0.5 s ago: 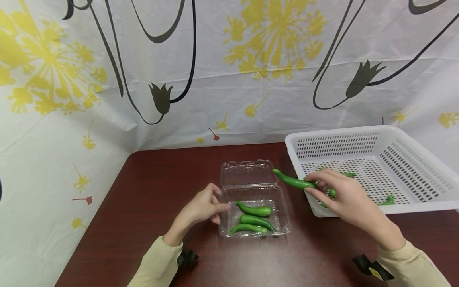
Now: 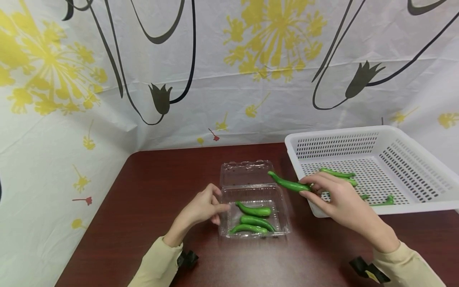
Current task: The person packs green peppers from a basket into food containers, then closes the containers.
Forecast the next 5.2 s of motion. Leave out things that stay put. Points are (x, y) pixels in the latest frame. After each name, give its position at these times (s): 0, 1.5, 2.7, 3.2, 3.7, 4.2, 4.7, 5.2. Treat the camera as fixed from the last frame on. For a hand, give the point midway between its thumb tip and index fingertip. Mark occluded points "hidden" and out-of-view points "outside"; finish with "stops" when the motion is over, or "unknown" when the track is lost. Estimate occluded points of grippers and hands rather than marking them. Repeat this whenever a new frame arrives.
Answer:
long curved green pepper: (290, 185) (270, 199) (260, 210) (258, 213) (256, 218) (253, 222) (252, 225) (251, 226)
right hand: (306, 190) (286, 203) (276, 213) (274, 216) (271, 221) (269, 224) stops

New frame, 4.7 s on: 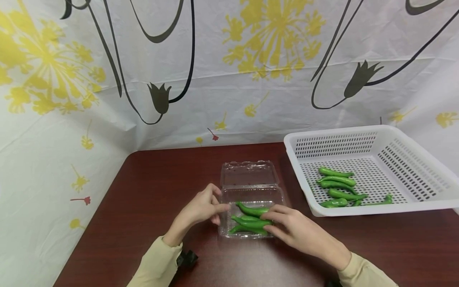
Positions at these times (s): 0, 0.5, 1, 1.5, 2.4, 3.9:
right hand: (267, 225) (266, 224) (266, 222) (267, 225) (268, 223) (269, 213)

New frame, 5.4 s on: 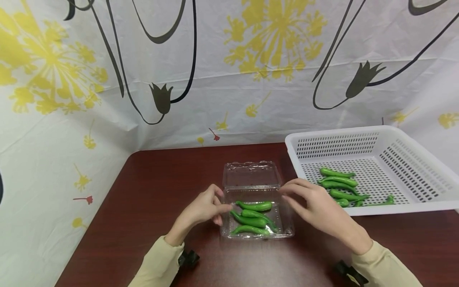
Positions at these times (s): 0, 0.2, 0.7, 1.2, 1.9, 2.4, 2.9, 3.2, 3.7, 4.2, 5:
right hand: (286, 195) (288, 193) (295, 188) (302, 183) (310, 179) (316, 177) (321, 176) (323, 175) (328, 174) (333, 173) (336, 175)

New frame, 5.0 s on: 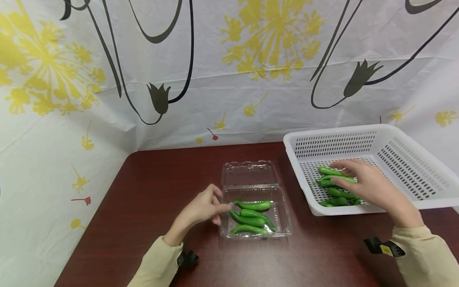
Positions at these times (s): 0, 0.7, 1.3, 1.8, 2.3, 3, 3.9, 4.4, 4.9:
right hand: (334, 174) (334, 178) (336, 179) (339, 180) (340, 184) (342, 192) unknown

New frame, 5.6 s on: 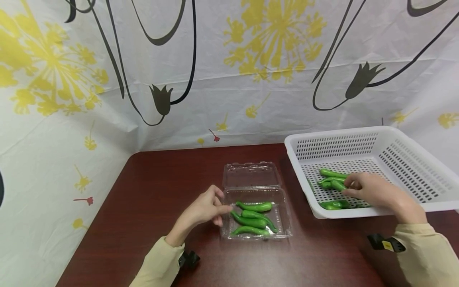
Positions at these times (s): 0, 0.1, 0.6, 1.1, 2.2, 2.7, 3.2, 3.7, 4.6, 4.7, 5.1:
thick green pepper with thin stem: (345, 189) (345, 188) (346, 186) (346, 185) (340, 182) (336, 183) (331, 185) (322, 186) (315, 186) (314, 186) (311, 187)
right hand: (348, 191) (349, 191) (349, 188) (350, 188) (342, 185) (338, 186) (333, 187) (324, 187) (317, 187) (317, 188) (313, 189)

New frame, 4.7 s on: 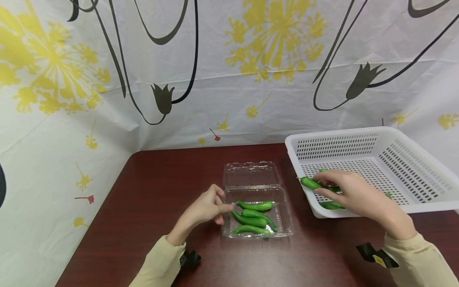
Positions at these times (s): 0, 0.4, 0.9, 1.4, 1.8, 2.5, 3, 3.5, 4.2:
thick green pepper with thin stem: (315, 186) (311, 187) (309, 187) (307, 188) (306, 188) (302, 188) (298, 192) (295, 195) (287, 201)
right hand: (317, 187) (313, 189) (311, 189) (309, 189) (308, 189) (304, 190) (300, 194) (296, 196) (288, 201)

